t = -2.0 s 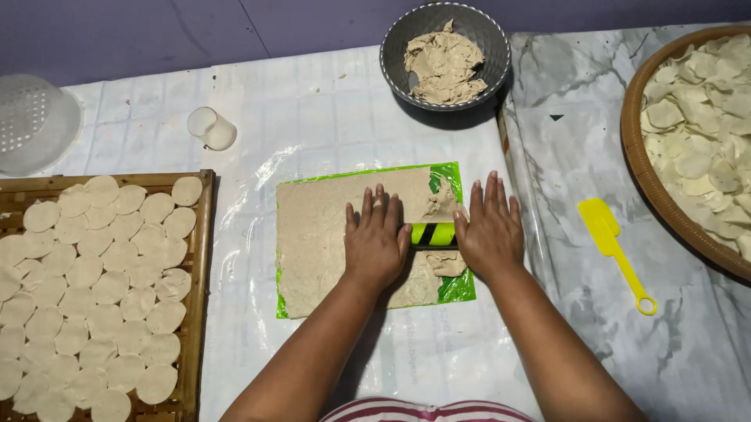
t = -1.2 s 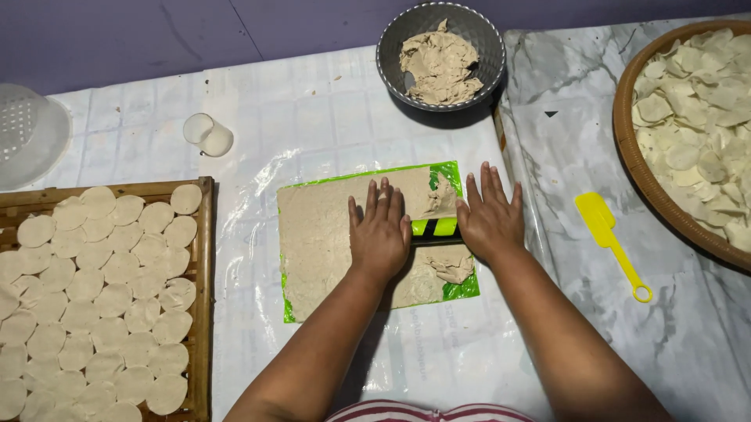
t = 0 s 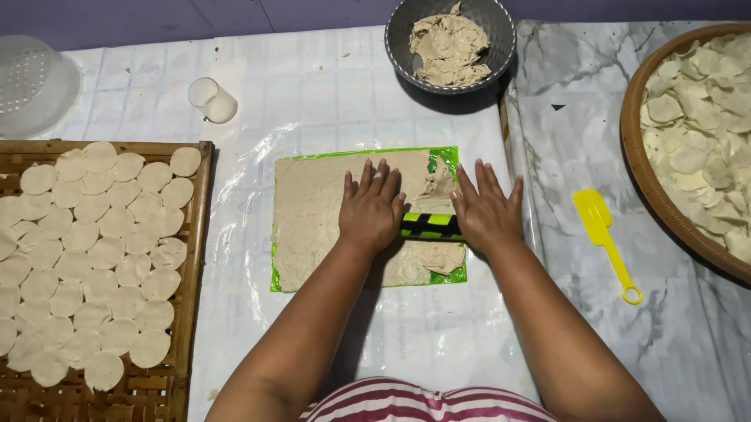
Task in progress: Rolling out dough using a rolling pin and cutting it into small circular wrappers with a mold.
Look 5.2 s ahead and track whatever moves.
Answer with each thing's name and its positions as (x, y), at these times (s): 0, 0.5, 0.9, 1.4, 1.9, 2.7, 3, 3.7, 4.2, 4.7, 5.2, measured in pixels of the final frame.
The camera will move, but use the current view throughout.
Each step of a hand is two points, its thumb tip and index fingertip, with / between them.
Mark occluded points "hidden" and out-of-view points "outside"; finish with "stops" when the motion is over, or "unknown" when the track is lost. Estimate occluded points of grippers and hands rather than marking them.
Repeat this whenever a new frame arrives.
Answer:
green and black striped rolling pin: (431, 226) (428, 242) (428, 241) (427, 243) (430, 248) (430, 301) (430, 253) (424, 205) (422, 234) (426, 240) (432, 209)
left hand: (402, 196)/(394, 170) (396, 231)/(389, 201) (398, 225)/(391, 198) (397, 237)/(391, 205) (390, 208)/(378, 173) (372, 307)/(383, 279) (393, 257)/(384, 221) (393, 169)/(376, 136) (404, 248)/(389, 216) (394, 258)/(394, 226) (402, 222)/(402, 188)
right hand: (454, 194)/(461, 166) (455, 226)/(472, 194) (454, 220)/(470, 190) (455, 232)/(468, 200) (463, 198)/(475, 169) (473, 321)/(469, 282) (454, 266)/(477, 227) (449, 170)/(466, 140) (448, 193)/(453, 176) (452, 196)/(451, 200) (465, 196)/(470, 192)

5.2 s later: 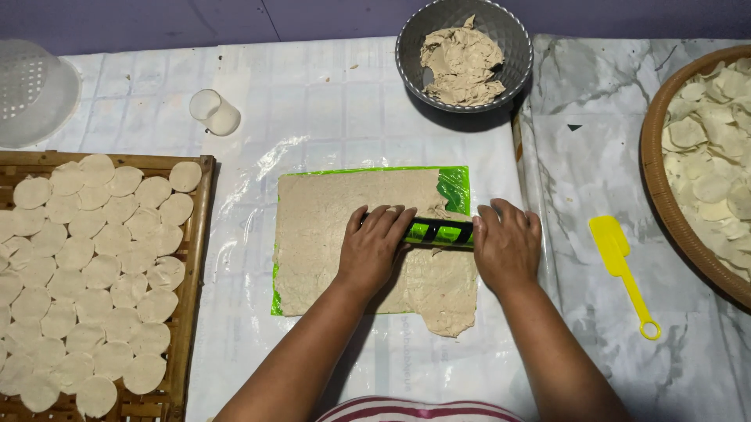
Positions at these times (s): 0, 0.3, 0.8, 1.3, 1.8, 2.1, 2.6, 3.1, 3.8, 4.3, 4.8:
green and black striped rolling pin: (441, 232) (436, 218) (431, 221) (446, 274) (434, 224) (433, 205) (437, 243) (433, 218) (432, 218) (433, 227) (438, 178)
left hand: (410, 245)/(411, 210) (409, 207)/(401, 183) (408, 220)/(394, 183) (402, 279)/(405, 248) (396, 196)/(391, 167) (395, 165)/(384, 131) (400, 237)/(392, 203) (399, 187)/(390, 156) (396, 192)/(385, 159) (394, 245)/(385, 209) (397, 145)/(386, 120)
right hand: (477, 220)/(481, 214) (468, 189)/(473, 159) (459, 201)/(480, 167) (470, 292)/(482, 254) (461, 193)/(471, 162) (461, 153)/(478, 126) (457, 238)/(477, 203) (456, 189)/(474, 159) (456, 194)/(471, 167) (458, 235)/(475, 198) (470, 144)/(483, 117)

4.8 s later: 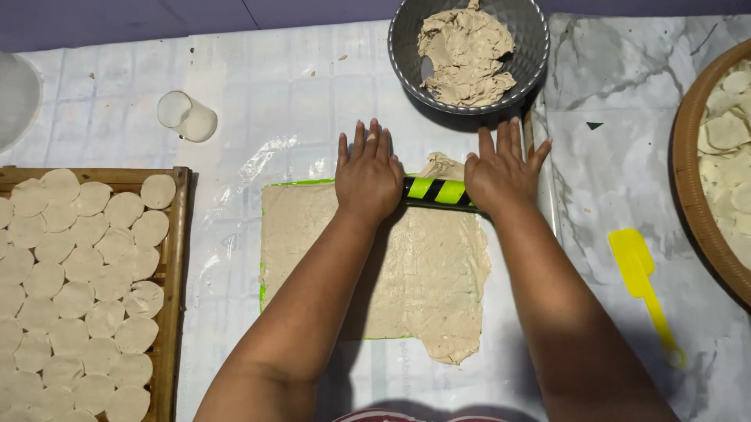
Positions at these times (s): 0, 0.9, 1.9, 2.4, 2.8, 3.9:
green and black striped rolling pin: (438, 192) (436, 216) (438, 174) (432, 229) (429, 216) (465, 199)
left hand: (393, 157)/(381, 128) (396, 191)/(382, 154) (379, 173)/(368, 131) (369, 259)/(365, 223) (398, 207)/(390, 177) (276, 267)/(247, 235)
right hand: (473, 154)/(488, 123) (459, 255)/(485, 214) (457, 194)/(464, 161) (459, 247)/(470, 212) (458, 203)/(479, 176) (482, 247)/(507, 220)

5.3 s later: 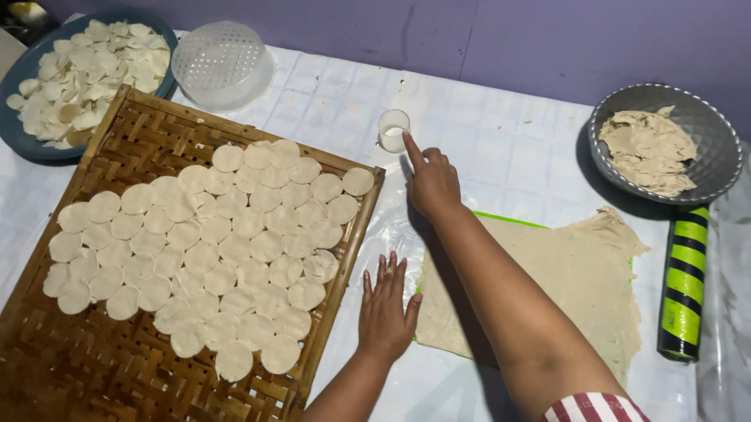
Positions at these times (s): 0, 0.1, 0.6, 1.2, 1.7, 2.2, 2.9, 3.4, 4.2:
small translucent plastic cup mold: (394, 130) (394, 130) (443, 224) (441, 325) (436, 325) (433, 323) (481, 326) (478, 336) (506, 338)
left hand: (419, 293)/(401, 259) (416, 293)/(400, 259) (404, 292)/(406, 260) (395, 292)/(420, 279) (398, 329)/(410, 300) (412, 334)/(411, 303) stops
right hand: (412, 179)/(405, 135) (414, 168)/(395, 126) (455, 241)/(459, 236) (451, 349)/(456, 342) (417, 330)/(438, 298) (416, 321)/(432, 300) (475, 313)/(487, 298) (459, 333)/(472, 318) (506, 318)/(514, 304)

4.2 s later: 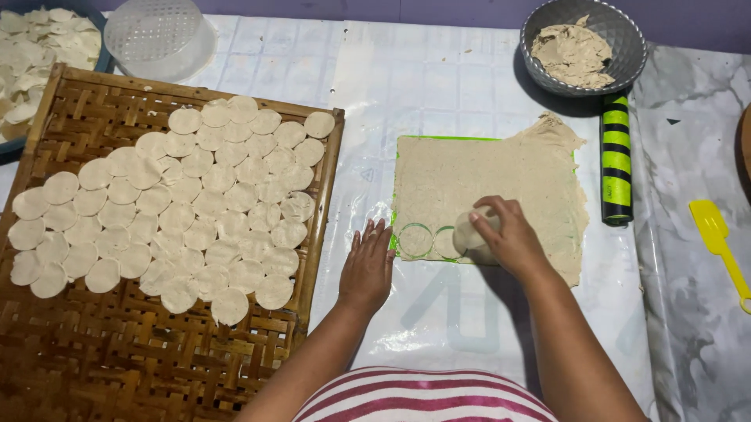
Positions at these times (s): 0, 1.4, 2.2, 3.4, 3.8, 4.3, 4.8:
small translucent plastic cup mold: (474, 232) (515, 236) (525, 250) (563, 245) (529, 225) (409, 204) (406, 204)
right hand: (471, 216)/(476, 206) (511, 224)/(519, 212) (514, 242)/(524, 232) (554, 232)/(567, 226) (520, 213)/(533, 200) (395, 201)/(402, 183) (392, 203)/(400, 188)

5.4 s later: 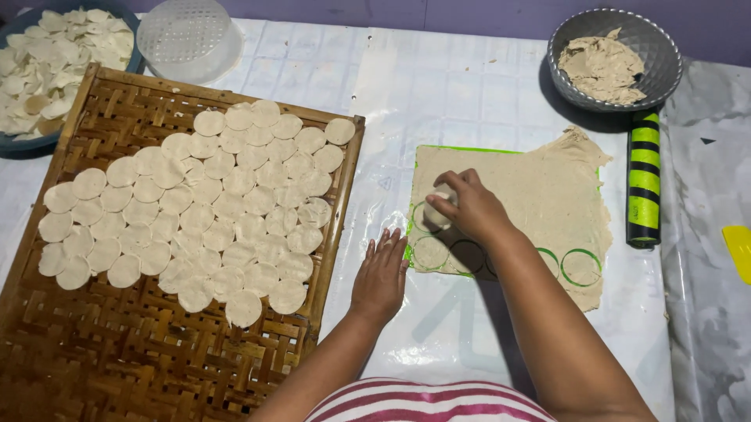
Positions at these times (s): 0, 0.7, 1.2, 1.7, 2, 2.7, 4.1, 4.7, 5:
small translucent plastic cup mold: (440, 206) (462, 221) (463, 221) (501, 222) (500, 224) (537, 216) (539, 232) (578, 239) (576, 236)
right hand: (428, 202)/(437, 190) (449, 216)/(459, 206) (452, 212)/(463, 202) (489, 215)/(502, 205) (487, 218)/(498, 209) (525, 205)/(535, 194) (537, 214)/(544, 208) (562, 230)/(572, 219) (561, 226)/(571, 217)

